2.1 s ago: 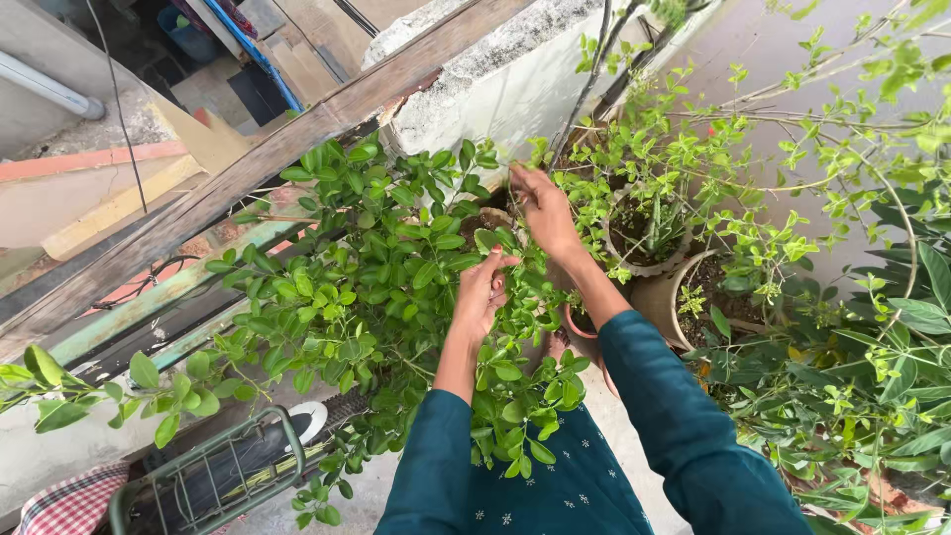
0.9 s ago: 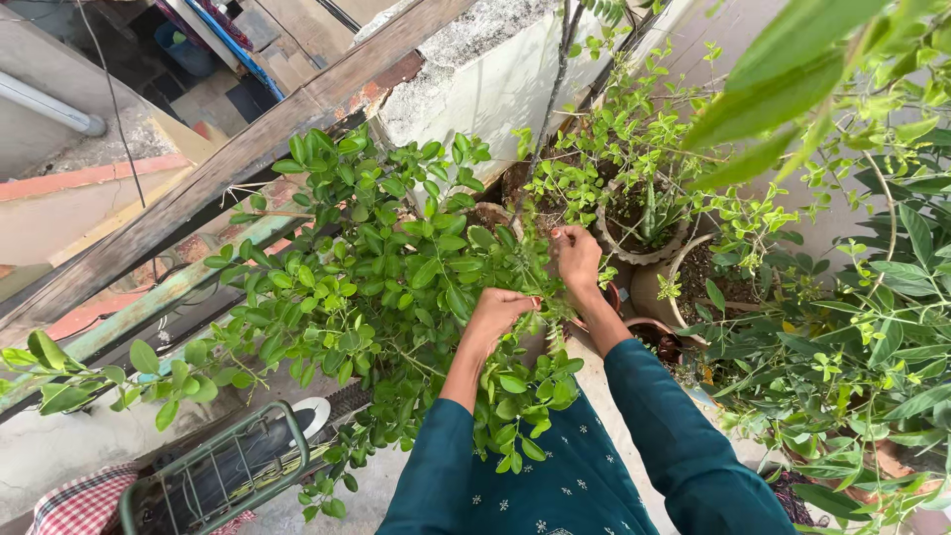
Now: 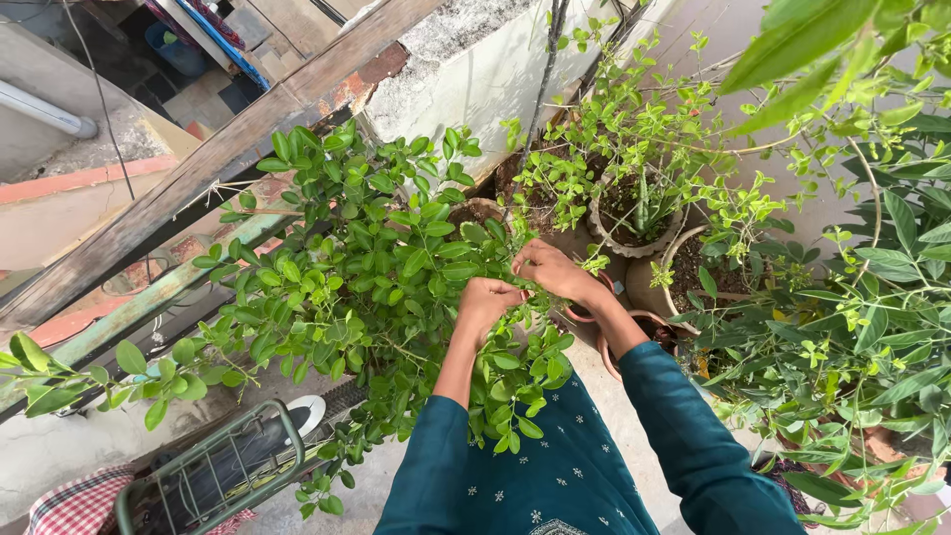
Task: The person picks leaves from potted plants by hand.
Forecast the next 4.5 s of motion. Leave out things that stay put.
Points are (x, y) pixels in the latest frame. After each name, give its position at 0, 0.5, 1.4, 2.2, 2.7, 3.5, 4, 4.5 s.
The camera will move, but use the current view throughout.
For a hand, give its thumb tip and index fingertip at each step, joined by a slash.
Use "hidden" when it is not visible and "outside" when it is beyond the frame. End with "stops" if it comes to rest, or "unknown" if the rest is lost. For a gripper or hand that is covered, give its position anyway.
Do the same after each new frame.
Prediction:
bunch of small green leaf sprigs: (532, 297) (498, 274) (492, 241) (497, 245) (487, 245) (516, 297) (497, 266) (506, 268)
left hand: (524, 297)/(520, 297) (493, 266)/(492, 271) (494, 250)/(501, 258) (501, 248)/(507, 264) (506, 263)/(511, 264) (515, 272)/(516, 272) (511, 274)/(501, 291) (502, 276)/(507, 281)
right hand: (523, 270)/(516, 267) (552, 255)/(542, 256) (541, 263)/(536, 256) (521, 252)/(515, 247) (526, 255)/(525, 252) (539, 261)/(541, 252) (548, 234)/(554, 220) (508, 243)/(504, 236)

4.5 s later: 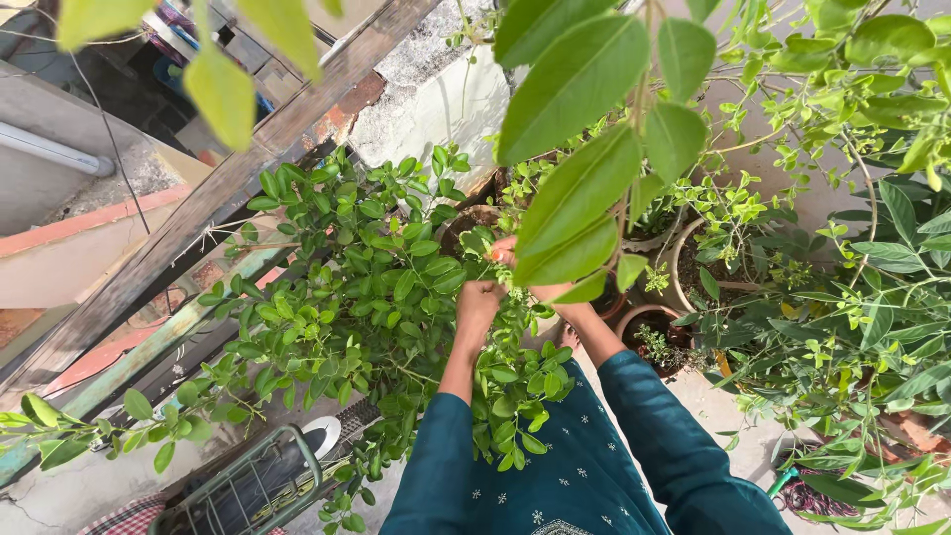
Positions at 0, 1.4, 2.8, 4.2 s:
bunch of small green leaf sprigs: (504, 278) (513, 286) (501, 267) (487, 252)
left hand: (501, 287)/(506, 291) (509, 283)/(511, 280) (491, 264)/(494, 265) (466, 248)/(479, 245)
right hand: (501, 256)/(496, 248) (525, 253)/(525, 227) (540, 241)/(542, 206) (536, 184)/(529, 174)

